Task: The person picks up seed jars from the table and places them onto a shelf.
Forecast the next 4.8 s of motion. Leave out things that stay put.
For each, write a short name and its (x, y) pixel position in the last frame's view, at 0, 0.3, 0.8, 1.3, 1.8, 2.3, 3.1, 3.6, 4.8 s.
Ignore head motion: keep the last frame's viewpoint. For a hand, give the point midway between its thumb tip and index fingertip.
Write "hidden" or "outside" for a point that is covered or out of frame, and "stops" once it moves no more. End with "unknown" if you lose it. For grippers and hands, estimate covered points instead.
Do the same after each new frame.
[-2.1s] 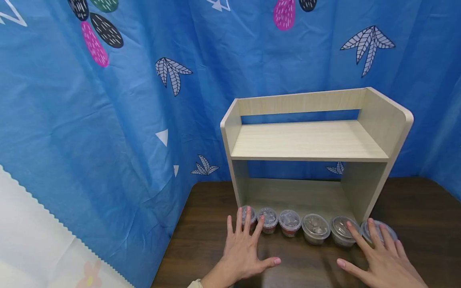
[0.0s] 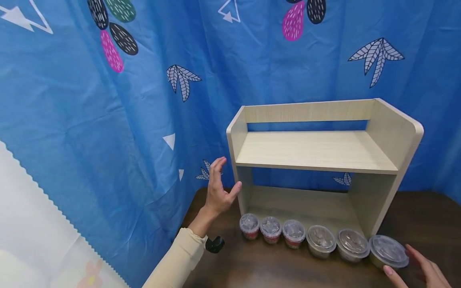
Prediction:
left hand: (232, 171) (231, 164) (230, 160) (229, 156) (230, 153) (230, 149) (233, 145) (235, 142) (235, 135)
right hand: (404, 258) (406, 258) (409, 261) (407, 261) (407, 262) (409, 262) (411, 263) (409, 259) (405, 258)

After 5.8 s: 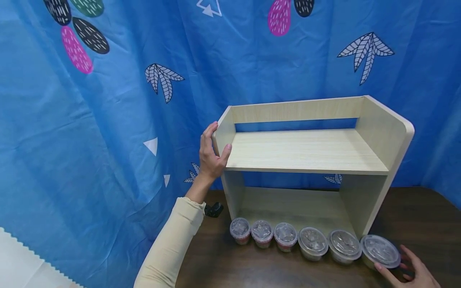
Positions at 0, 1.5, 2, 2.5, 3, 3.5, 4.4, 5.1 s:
large clear lidded seed jar with yellow label: (379, 253) (380, 253) (379, 253) (379, 253) (383, 252) (388, 251) (395, 245) (401, 239)
right hand: (395, 258) (390, 257) (390, 257) (388, 257) (392, 255) (396, 252) (407, 244) (413, 238)

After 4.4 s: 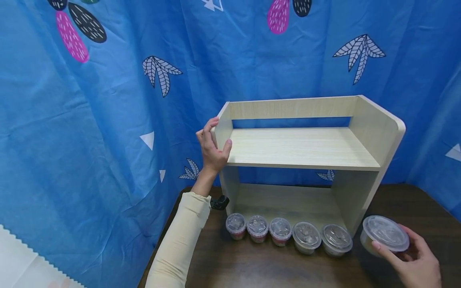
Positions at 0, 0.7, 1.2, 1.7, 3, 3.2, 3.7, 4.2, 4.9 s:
large clear lidded seed jar with yellow label: (384, 236) (390, 231) (391, 227) (390, 221) (390, 200) (389, 196) (384, 185) (376, 174) (367, 160)
right hand: (395, 235) (400, 229) (401, 224) (399, 218) (398, 196) (396, 192) (391, 181) (383, 169) (373, 155)

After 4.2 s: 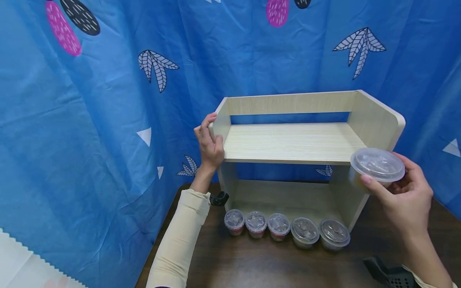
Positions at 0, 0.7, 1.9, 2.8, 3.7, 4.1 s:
large clear lidded seed jar with yellow label: (376, 170) (367, 156) (355, 147) (350, 142) (348, 140) (348, 140)
right hand: (383, 165) (373, 151) (364, 142) (361, 138) stops

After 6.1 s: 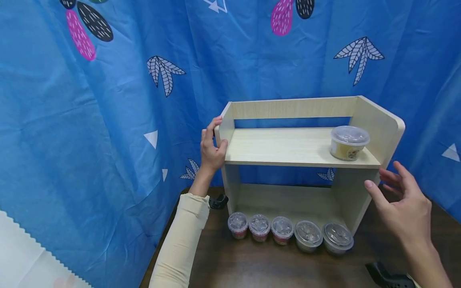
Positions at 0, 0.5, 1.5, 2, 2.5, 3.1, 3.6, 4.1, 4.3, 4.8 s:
right hand: (387, 172) (384, 184) (377, 204) (371, 214) (368, 220) (359, 230) (353, 233) (350, 237) (349, 238) (347, 240)

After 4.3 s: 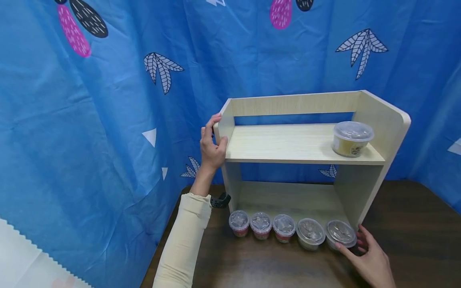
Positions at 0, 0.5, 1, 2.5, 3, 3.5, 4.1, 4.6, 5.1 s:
medium clear lidded seed jar: (341, 236) (340, 235) (341, 235) (346, 233) (347, 231) (344, 223) (342, 219) (341, 216) (344, 208)
right hand: (352, 236) (351, 238) (349, 239) (353, 236) (354, 233) (352, 227) (353, 221) (351, 218) (353, 210)

